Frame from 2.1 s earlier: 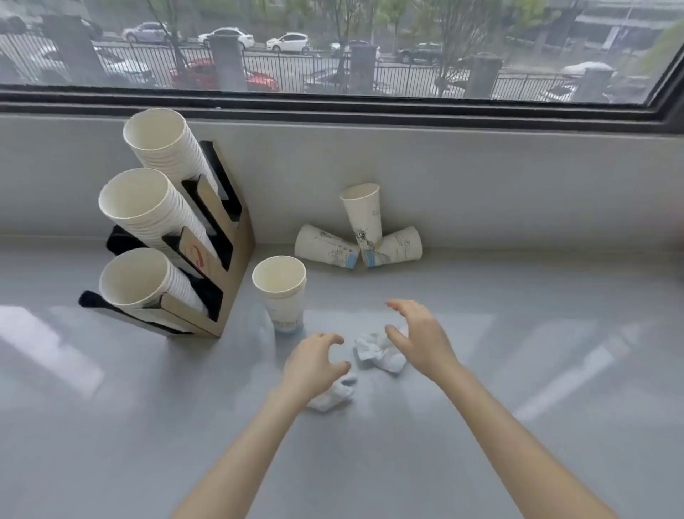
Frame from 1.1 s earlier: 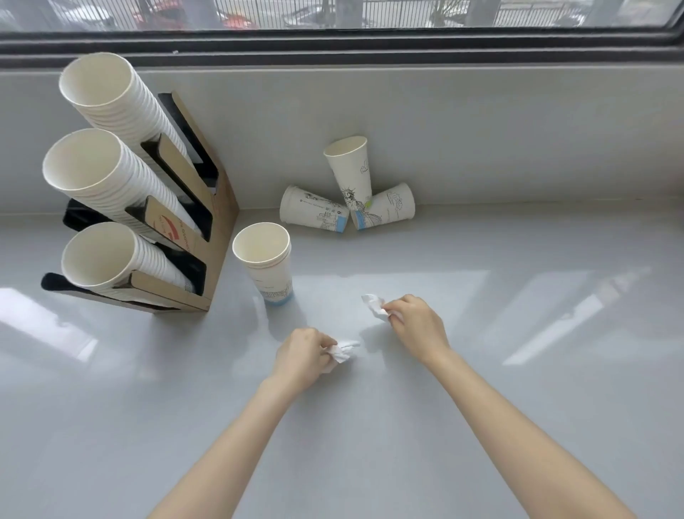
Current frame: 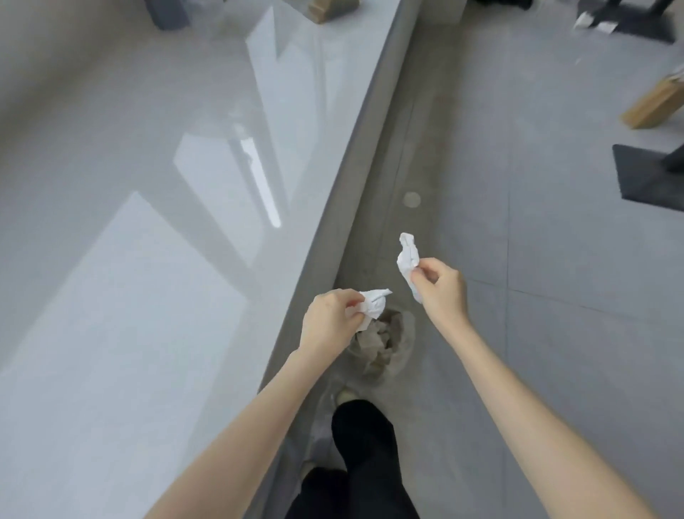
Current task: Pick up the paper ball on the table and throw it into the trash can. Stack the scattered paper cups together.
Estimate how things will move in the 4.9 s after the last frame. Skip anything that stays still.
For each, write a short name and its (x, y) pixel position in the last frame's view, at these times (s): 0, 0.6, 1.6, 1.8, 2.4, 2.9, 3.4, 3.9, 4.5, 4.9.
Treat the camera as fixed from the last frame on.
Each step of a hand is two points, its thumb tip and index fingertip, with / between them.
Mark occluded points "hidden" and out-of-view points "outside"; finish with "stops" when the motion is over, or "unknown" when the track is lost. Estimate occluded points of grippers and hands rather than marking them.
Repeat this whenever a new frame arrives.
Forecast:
crumpled white paper ball: (372, 304) (373, 324) hidden hidden hidden hidden hidden hidden hidden hidden
crumpled white paper ball: (408, 262) (399, 326) hidden hidden hidden hidden hidden hidden hidden hidden
left hand: (354, 310)/(364, 306) (375, 328)/(369, 329) (339, 217)/(330, 198) (223, 173)/(199, 149) outside outside outside outside outside outside
right hand: (414, 273)/(406, 271) (401, 330)/(400, 330) (340, 195)/(336, 191) (221, 137)/(220, 132) outside outside outside outside outside outside

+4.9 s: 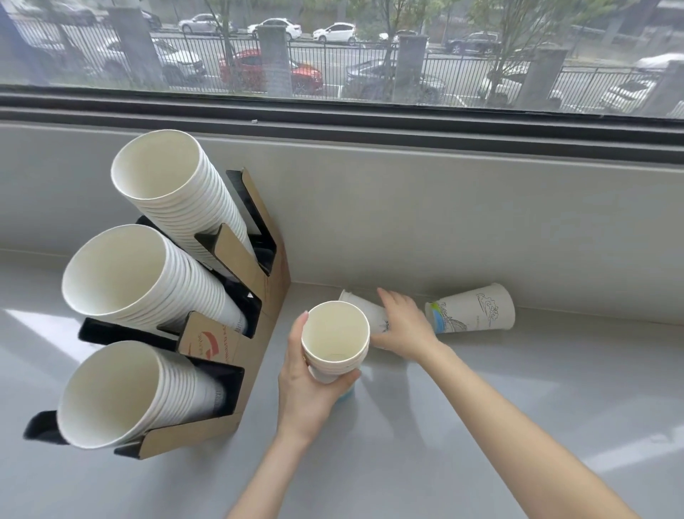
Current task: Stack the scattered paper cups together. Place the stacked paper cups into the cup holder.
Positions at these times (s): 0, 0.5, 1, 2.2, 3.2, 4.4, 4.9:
white paper cup with blue base: (337, 378) (333, 382) (361, 405) (400, 376) (393, 383) (363, 448) hidden
white paper cup with dark drawing: (336, 338) (342, 343) (345, 362) hidden hidden hidden hidden
white paper cup with blue band and lettering: (366, 310) (379, 272) (373, 314) (372, 336) (368, 347) hidden hidden
white paper cup with blue-green print: (471, 310) (471, 310) (471, 310) (472, 310) (411, 290) (365, 328) (26, 381)
left hand: (361, 375)/(315, 314) (368, 378)/(320, 317) (391, 389)/(337, 322) (402, 380)/(350, 310) (408, 378)/(354, 306) (392, 393)/(329, 308) outside
right hand: (364, 335)/(380, 287) (365, 293)/(393, 261) (358, 365)/(377, 303) (469, 304)/(476, 322) (401, 325)/(427, 270) (395, 323)/(380, 324) (48, 376)/(52, 334)

